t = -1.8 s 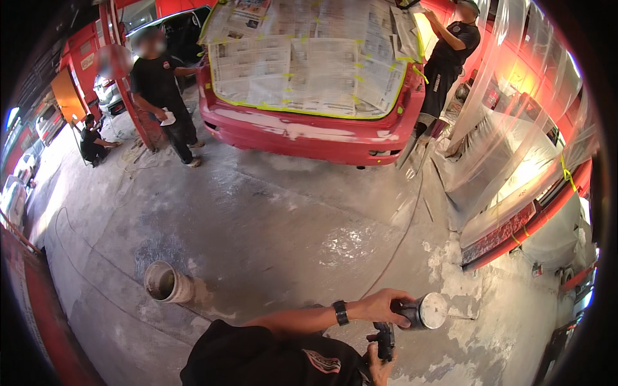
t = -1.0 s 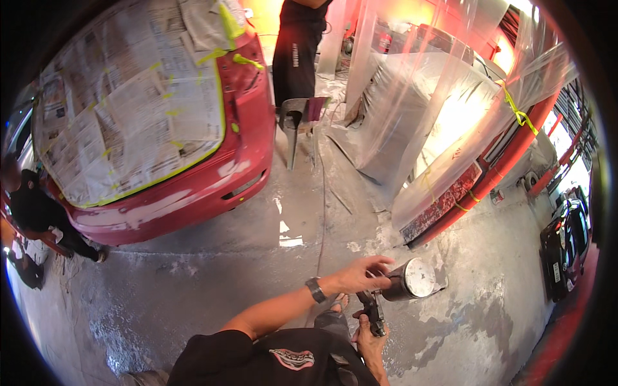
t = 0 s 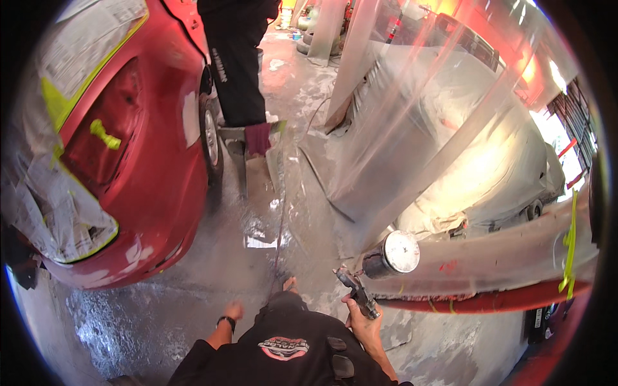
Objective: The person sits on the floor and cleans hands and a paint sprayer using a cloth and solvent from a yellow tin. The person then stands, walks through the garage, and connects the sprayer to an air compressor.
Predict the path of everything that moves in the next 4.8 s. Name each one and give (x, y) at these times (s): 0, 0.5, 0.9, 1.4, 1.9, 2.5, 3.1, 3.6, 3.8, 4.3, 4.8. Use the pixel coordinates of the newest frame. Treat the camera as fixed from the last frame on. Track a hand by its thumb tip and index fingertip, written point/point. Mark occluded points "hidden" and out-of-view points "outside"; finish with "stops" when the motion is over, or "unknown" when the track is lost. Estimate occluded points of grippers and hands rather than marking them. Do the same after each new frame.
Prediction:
paint spray gun with metal cup: (370, 272) (396, 162) (373, 102) (355, 62) (357, 45) (347, 37) (347, 34) (349, 32) (348, 29) (344, 25) (347, 23)
long red air hose: (279, 246) (325, 131) (333, 67) (325, 52) (328, 46) (322, 39) (325, 34) (327, 82) (329, 76) (329, 69) (350, 69)
left hand: (238, 299)/(241, 306) (320, 176)/(319, 179) (312, 166)/(315, 178) (306, 86)/(306, 92) (282, 125)/(282, 131) (274, 94)/(275, 100) (285, 69)/(284, 74) (277, 80)/(275, 84) (282, 71)/(280, 76) (284, 57)/(282, 61) (279, 64)/(276, 68)
right hand: (349, 299)/(347, 300) (382, 181)/(382, 181) (367, 113)/(366, 118) (350, 67)/(351, 72) (353, 48)/(352, 51) (342, 38)/(342, 41) (341, 33)/(341, 37) (341, 30)/(341, 34) (339, 27)/(340, 31) (335, 24)/(336, 26) (339, 22)/(339, 24)

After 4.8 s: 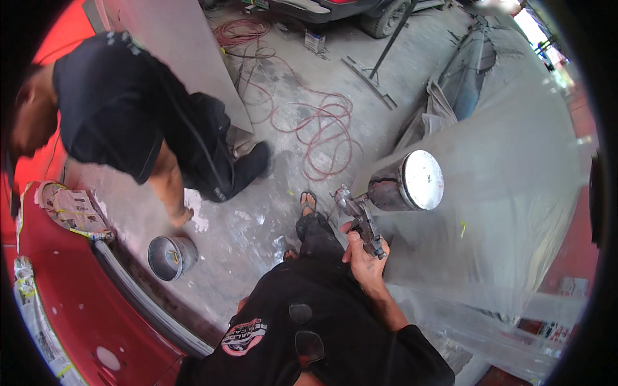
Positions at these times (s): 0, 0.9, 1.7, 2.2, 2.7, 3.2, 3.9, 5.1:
paint spray gun with metal cup: (372, 202) (375, 75) outside outside outside outside outside outside
long red air hose: (326, 145) (320, 105) (252, 47) (237, 19) (207, 0) outside outside outside
left hand: (254, 294)/(253, 295) (257, 159)/(256, 172) (225, 91)/(230, 102) (233, 47)/(234, 50) (208, 3)/(210, 5) (188, 4)/(191, 6) outside outside
right hand: (349, 231)/(347, 227) (363, 88)/(359, 91) (302, 4)/(301, 8) outside outside outside outside outside

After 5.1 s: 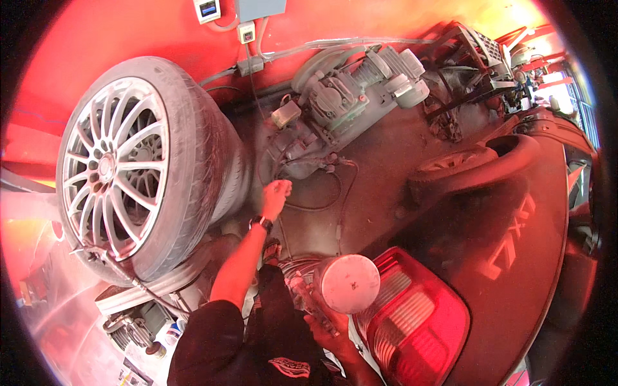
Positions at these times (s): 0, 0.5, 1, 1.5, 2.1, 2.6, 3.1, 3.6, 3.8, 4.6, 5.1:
paint spray gun with metal cup: (323, 291) (343, 284) (345, 289) (353, 287) (354, 287) (348, 284) (343, 279) (342, 331) (343, 361) outside hidden
long red air hose: (299, 266) (322, 240) (326, 240) (318, 242) (320, 240) (320, 244) (307, 267) (309, 341) (314, 373) outside outside
left hand: (290, 185)/(294, 187) (284, 146)/(276, 135) (296, 148)/(290, 141) (308, 152)/(293, 144) (296, 151)/(291, 145) (283, 147)/(276, 141) (273, 184)/(298, 192) (294, 254)/(313, 265) (306, 294)/(322, 303) outside/(328, 382) outside
right hand: (306, 318)/(312, 302) (324, 303)/(332, 273) (324, 302)/(332, 275) (326, 299)/(334, 271) (325, 303)/(334, 275) (320, 306)/(331, 279) (316, 309)/(328, 287) (318, 357)/(331, 339) (321, 382)/(335, 367) outside outside

